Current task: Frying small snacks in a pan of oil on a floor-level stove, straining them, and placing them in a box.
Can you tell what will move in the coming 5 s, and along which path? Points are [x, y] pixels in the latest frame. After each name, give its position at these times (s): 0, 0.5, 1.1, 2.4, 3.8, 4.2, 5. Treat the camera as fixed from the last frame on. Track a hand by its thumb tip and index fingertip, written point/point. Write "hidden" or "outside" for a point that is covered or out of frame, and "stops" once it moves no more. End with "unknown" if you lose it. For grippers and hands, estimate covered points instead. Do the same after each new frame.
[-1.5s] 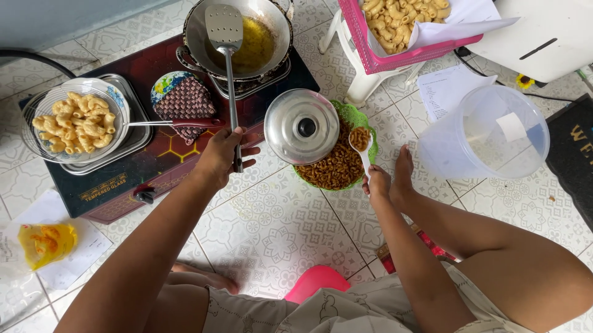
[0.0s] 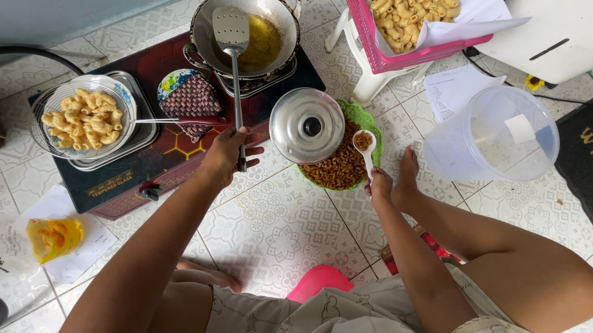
slotted metal spatula: [235, 68] [224, 60] [217, 50] [252, 37] [258, 68] [260, 26] [256, 57]
white plastic spoon: [367, 153] [322, 89] [255, 31] [344, 146] stops
metal lid with black knob: [308, 126] [308, 126] [308, 126] [308, 126] [301, 133] [285, 139] [237, 138]
spoonful of brown macaroni: [363, 141] [312, 75] [250, 42] [247, 49] [235, 55] [241, 50] [234, 43]
left hand: [243, 128]/[248, 130] [236, 119]/[241, 122] [236, 110]/[241, 112] [298, 89]/[300, 93] [311, 131]/[314, 134] [289, 133]/[292, 136] [238, 139]/[242, 135]
right hand: [373, 168]/[366, 167] [337, 110]/[333, 107] [279, 52]/[278, 46] [297, 103]/[295, 92] [294, 78]/[296, 77] [301, 53]/[300, 50] [295, 71]/[292, 66]

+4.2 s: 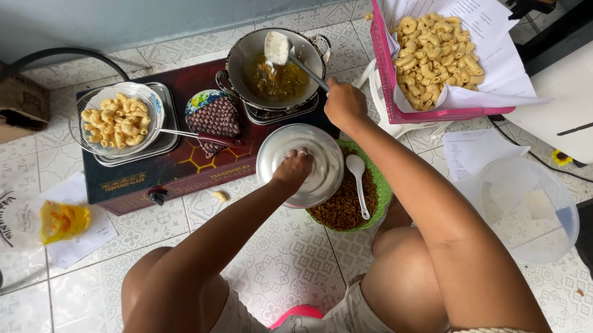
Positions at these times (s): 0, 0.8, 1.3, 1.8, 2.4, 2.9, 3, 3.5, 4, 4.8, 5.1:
slotted metal spatula: [297, 62] [289, 87] [316, 73] [289, 88] [305, 84] [289, 74] [297, 65] [296, 93] [295, 68] [316, 68] [312, 81]
metal lid with black knob: [300, 166] [255, 157] [270, 160] [273, 162] [266, 159] [262, 158] [261, 158] [254, 154] stops
left hand: [305, 162]/[307, 164] [256, 158]/[261, 155] [272, 162]/[277, 157] [276, 160]/[279, 158] [270, 158]/[274, 155] [264, 157]/[268, 153] [263, 157]/[268, 154] [258, 154]/[263, 151] stops
right hand: [330, 92]/[330, 88] [322, 105]/[320, 100] [340, 102]/[338, 96] [321, 109]/[320, 103] [331, 106]/[328, 102] [324, 102]/[320, 97] [331, 94]/[326, 88] [325, 111]/[323, 106] [333, 97]/[327, 91] [347, 99]/[341, 85] [336, 106]/[334, 100]

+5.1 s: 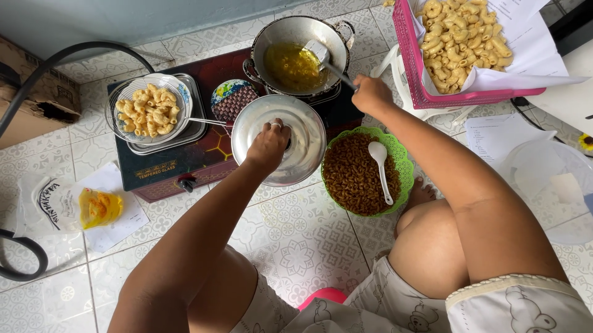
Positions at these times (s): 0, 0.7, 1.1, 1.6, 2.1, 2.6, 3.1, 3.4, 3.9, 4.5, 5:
slotted metal spatula: [333, 69] [336, 48] [322, 83] [327, 52] [353, 42] [358, 35] stops
metal lid with black knob: [279, 140] [276, 140] [273, 140] [261, 123] [279, 63] [284, 63] [288, 61] stops
left hand: [278, 143]/[283, 138] [278, 142]/[281, 139] [275, 142]/[279, 137] [261, 126]/[265, 118] [277, 65]/[282, 51] [284, 61]/[286, 50] [290, 58]/[291, 49] stops
right hand: [357, 93]/[354, 88] [365, 79]/[358, 68] [349, 99]/[347, 94] [360, 82]/[353, 75] [382, 77]/[371, 61] [383, 82]/[379, 61] [384, 80]/[378, 60] [383, 77]/[377, 59] [382, 74]/[377, 59] [382, 73]/[378, 58] [380, 68]/[377, 60]

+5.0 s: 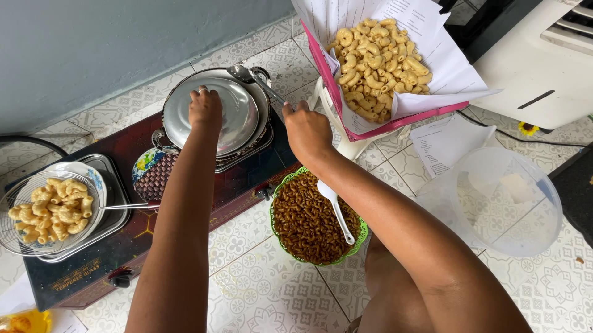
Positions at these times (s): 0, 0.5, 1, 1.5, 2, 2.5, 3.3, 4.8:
wire strainer with red handle: [51, 212] [51, 212] [51, 212] [51, 212] [51, 212] [51, 212] [50, 212] [38, 117]
batch of puffed fried macaroni: [53, 211] [53, 211] [53, 211] [53, 211] [53, 211] [53, 211] [53, 211] [54, 110]
left hand: [212, 113]/[211, 101] [217, 113]/[215, 101] [225, 228]/[294, 193] outside/[250, 277] outside/[228, 319] [175, 200]/[196, 181] [175, 186]/[166, 211] [147, 198]/[148, 203]
right hand: [294, 117]/[288, 109] [293, 115]/[289, 110] [301, 120]/[292, 104] [309, 132]/[298, 103] [311, 125]/[297, 103] [313, 123]/[299, 108] [309, 132]/[298, 107] [305, 128]/[297, 110]

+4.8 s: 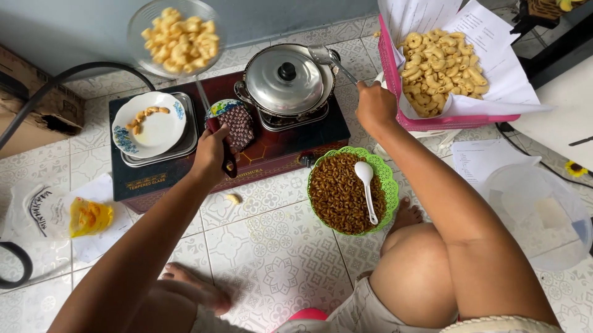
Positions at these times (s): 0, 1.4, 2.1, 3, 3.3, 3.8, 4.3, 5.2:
wire strainer with red handle: [177, 40] [269, 42] [269, 45] [271, 47] [272, 47] [276, 48] [398, 15] [434, 2]
batch of puffed fried macaroni: [181, 41] [272, 44] [272, 47] [274, 50] [274, 50] [278, 53] [388, 20] hidden
left hand: [227, 127]/[224, 132] [258, 127]/[255, 128] [255, 127]/[251, 126] [255, 128]/[252, 128] [256, 128]/[254, 129] [257, 129]/[254, 130] [349, 83]/[348, 94] [389, 52]/[379, 55]
right hand: [364, 106]/[361, 89] [373, 113]/[369, 92] [374, 111]/[368, 94] [376, 111]/[371, 93] [376, 112]/[370, 94] [371, 120]/[369, 95] [370, 116]/[367, 100] [367, 111]/[369, 93]

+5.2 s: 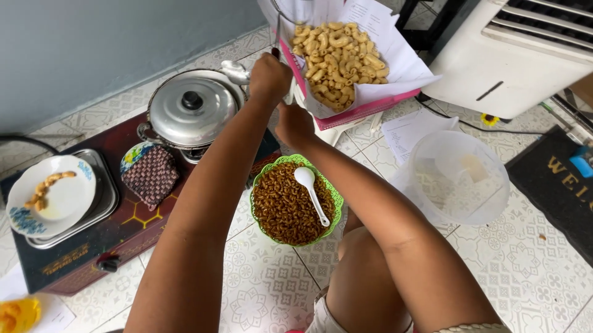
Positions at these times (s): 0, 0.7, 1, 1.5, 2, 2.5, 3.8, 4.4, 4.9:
slotted metal spatula: [246, 79] [257, 97] [258, 98] [254, 99] [252, 95] [253, 93] [248, 96] [236, 135] [239, 96]
metal lid with black knob: [193, 110] [193, 110] [193, 110] [193, 110] [193, 110] [193, 110] [190, 110] [176, 108] [163, 108]
wire strainer with red handle: [298, 9] [76, 95] [31, 209] [45, 200] [40, 206] [41, 204] [35, 208] stops
left hand: [282, 62]/[276, 66] [155, 170]/[160, 170] [124, 212]/[129, 217] [157, 179]/[155, 188] [170, 175]/[162, 185] [171, 172]/[162, 183] [195, 110]/[189, 98] [179, 129]/[163, 118] [164, 128]/[148, 122]
right hand: [284, 122]/[280, 104] [292, 130]/[285, 111] [296, 122]/[288, 112] [297, 127]/[286, 115] [294, 124]/[283, 112] [294, 121]/[284, 109] [280, 131]/[271, 116] [258, 141]/[253, 134] [273, 126]/[264, 112]

